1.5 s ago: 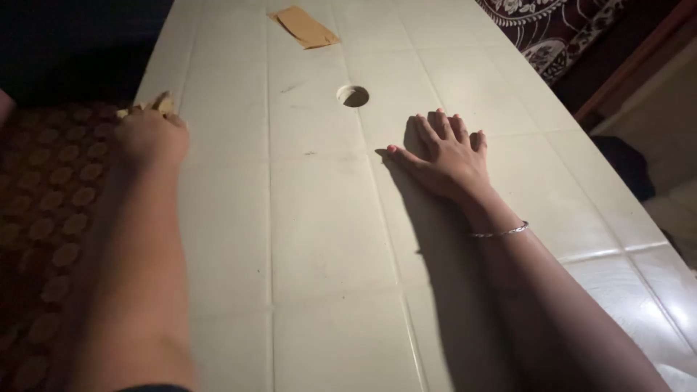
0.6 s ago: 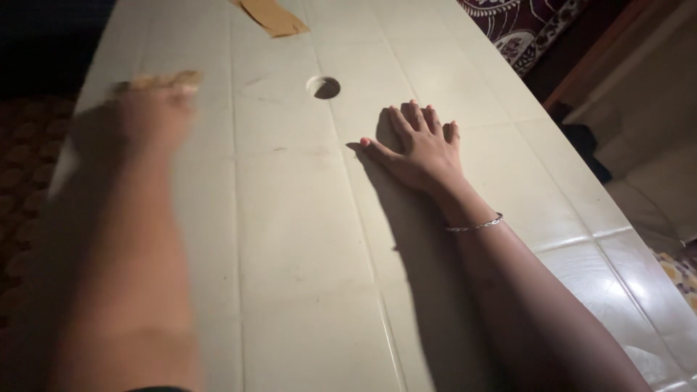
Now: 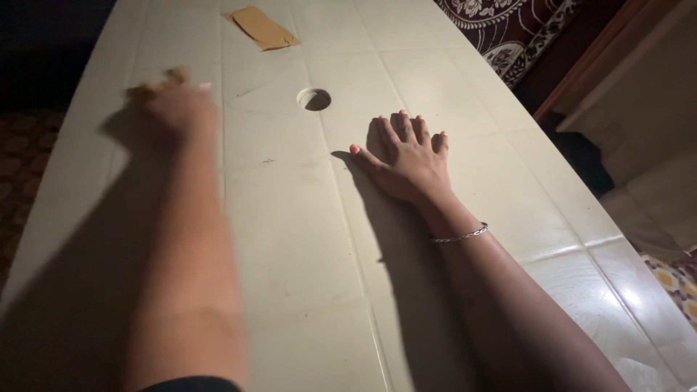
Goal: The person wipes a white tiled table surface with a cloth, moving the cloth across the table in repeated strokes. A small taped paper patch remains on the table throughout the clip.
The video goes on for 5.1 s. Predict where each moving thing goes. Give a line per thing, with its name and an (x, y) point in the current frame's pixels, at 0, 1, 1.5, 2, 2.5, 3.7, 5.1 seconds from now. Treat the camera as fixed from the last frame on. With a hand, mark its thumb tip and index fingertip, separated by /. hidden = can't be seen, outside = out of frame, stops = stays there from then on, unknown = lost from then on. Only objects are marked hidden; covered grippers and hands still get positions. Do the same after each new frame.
yellow cloth: (166, 85) (250, 85) (356, 115) (355, 82) (366, 89) (412, 89) (355, 82)
left hand: (200, 86)/(170, 73) (271, 96)/(256, 98) (374, 133)/(362, 134) (363, 96)/(355, 90) (369, 114)/(372, 100) (427, 102)/(420, 104) (360, 106)/(322, 81)
right hand: (353, 152)/(383, 116) (374, 145)/(383, 119) (379, 147)/(383, 120) (374, 147)/(381, 120) (375, 148)/(381, 123) (421, 131)/(464, 93) (357, 136)/(375, 73)

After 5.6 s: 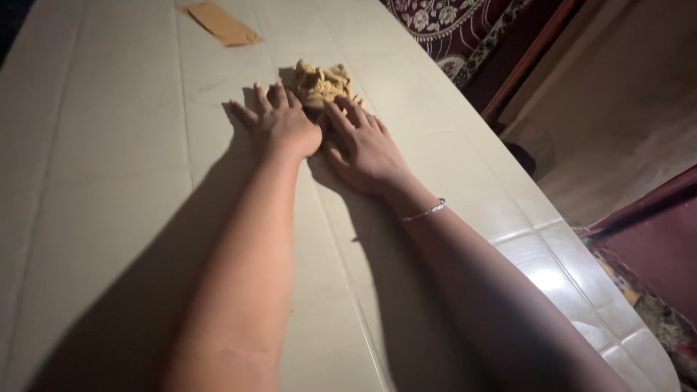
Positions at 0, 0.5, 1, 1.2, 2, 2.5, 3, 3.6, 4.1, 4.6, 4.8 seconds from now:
yellow cloth: (325, 87) (324, 88) (330, 82) (330, 76) (350, 81) (454, 98) (551, 223) (480, 102) (543, 190) (477, 118) (471, 106)
left hand: (307, 125)/(288, 89) (309, 122)/(289, 99) (311, 119)/(292, 88) (315, 122)/(288, 94) (306, 112)/(285, 84) (304, 109)/(285, 84) (311, 108)/(292, 83) (309, 107)/(289, 83) (312, 106)/(292, 82) stops
right hand: (328, 151)/(328, 101) (327, 149)/(334, 92) (292, 95)/(294, 78) (320, 89)/(318, 82) (334, 100)/(338, 103) (440, 119)/(436, 113) (562, 261)/(561, 227) (469, 106)/(471, 109) (551, 228)/(552, 203) (476, 137)/(467, 124) (465, 120)/(455, 107)

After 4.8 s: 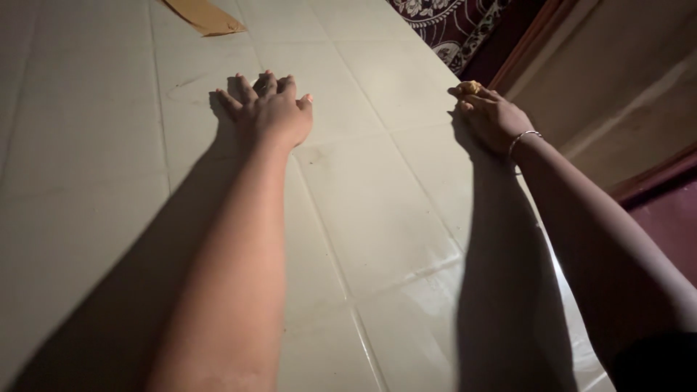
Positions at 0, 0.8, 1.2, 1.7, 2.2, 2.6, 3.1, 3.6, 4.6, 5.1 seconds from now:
yellow cloth: (469, 89) (478, 208) (443, 94) (345, 324) (436, 97) (406, 127) (395, 185) (454, 96) (470, 102) (519, 132)
left hand: (303, 97)/(284, 75) (307, 93)/(287, 71) (311, 89)/(288, 71) (311, 89)/(287, 71) (315, 92)/(289, 73) (312, 89)/(288, 70) (312, 91)/(286, 68) (312, 92)/(287, 70) (317, 95)/(295, 72) (319, 93)/(298, 72)
right hand: (465, 105)/(453, 91) (484, 223)/(473, 198) (443, 113)/(436, 106) (374, 381)/(329, 353) (429, 122)/(427, 98) (401, 163)/(394, 161) (433, 257)/(411, 241) (459, 120)/(453, 107) (473, 121)/(465, 108) (507, 140)/(516, 148)

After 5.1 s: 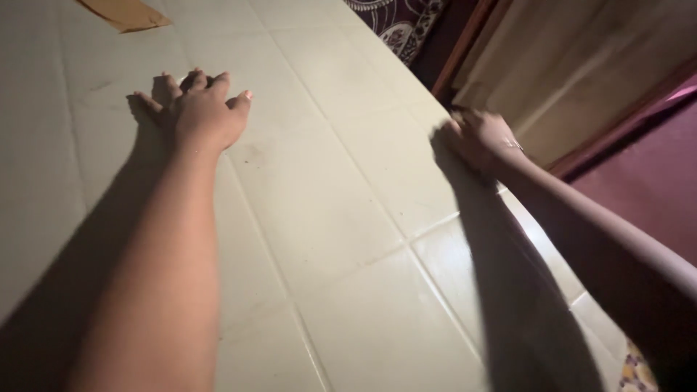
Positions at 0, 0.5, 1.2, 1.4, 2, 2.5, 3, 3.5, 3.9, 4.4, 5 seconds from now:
yellow cloth: (460, 115) (450, 106) (436, 94) (442, 101) (516, 196) (550, 236) (590, 291) (513, 355) (413, 308) (459, 169) (184, 332)
left hand: (247, 96)/(225, 76) (239, 94)/(218, 72) (247, 97)/(227, 76) (247, 97)/(227, 75) (243, 99)/(220, 74) (252, 148)/(220, 114) (261, 218)/(223, 174) (264, 228)/(226, 185) (268, 240)/(229, 196) (262, 268)/(231, 214) (56, 284)/(17, 241)
right hand: (448, 125)/(460, 132) (543, 273)/(557, 254) (422, 105)/(441, 89) (425, 105)/(451, 106) (496, 209)/(519, 193) (525, 253)/(553, 235) (564, 309)/(585, 269) outside/(456, 368) outside/(365, 321) (403, 175)/(434, 146) outside/(146, 388)

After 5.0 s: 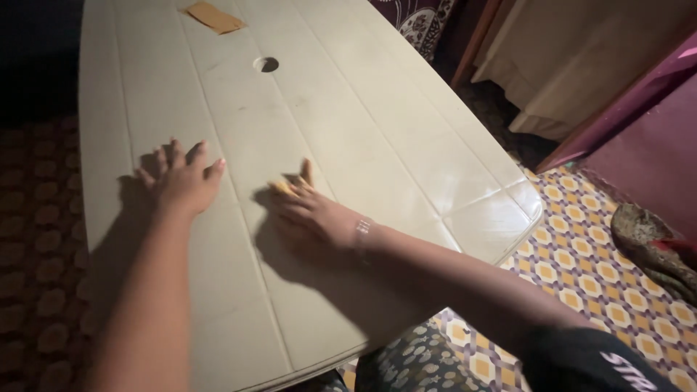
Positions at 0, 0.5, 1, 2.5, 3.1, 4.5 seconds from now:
yellow cloth: (294, 185) (423, 114) (305, 170) (434, 108) (299, 232) (421, 113)
left hand: (222, 161)/(199, 139) (215, 174)/(183, 154) (216, 175)/(183, 155) (204, 173)/(177, 153) (192, 168)/(174, 155) (202, 167)/(181, 154)
right hand: (301, 231)/(276, 210) (393, 124)/(409, 109) (295, 213)/(284, 191) (414, 128)/(421, 110) (322, 282)/(304, 266) (405, 151)/(402, 132)

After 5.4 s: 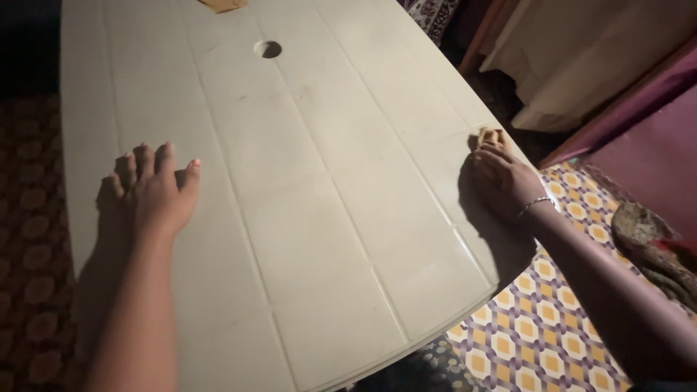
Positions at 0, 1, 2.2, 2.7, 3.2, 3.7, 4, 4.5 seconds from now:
yellow cloth: (490, 140) (502, 221) (548, 171) (443, 234) (512, 176) (472, 149) (330, 154) (276, 200)
right hand: (476, 181)/(468, 156) (501, 262)/(491, 254) (551, 205)/(547, 195) (412, 279)/(415, 269) (523, 221)/(517, 208) (409, 132)/(413, 128) (265, 185)/(257, 155) (327, 133)/(338, 89)

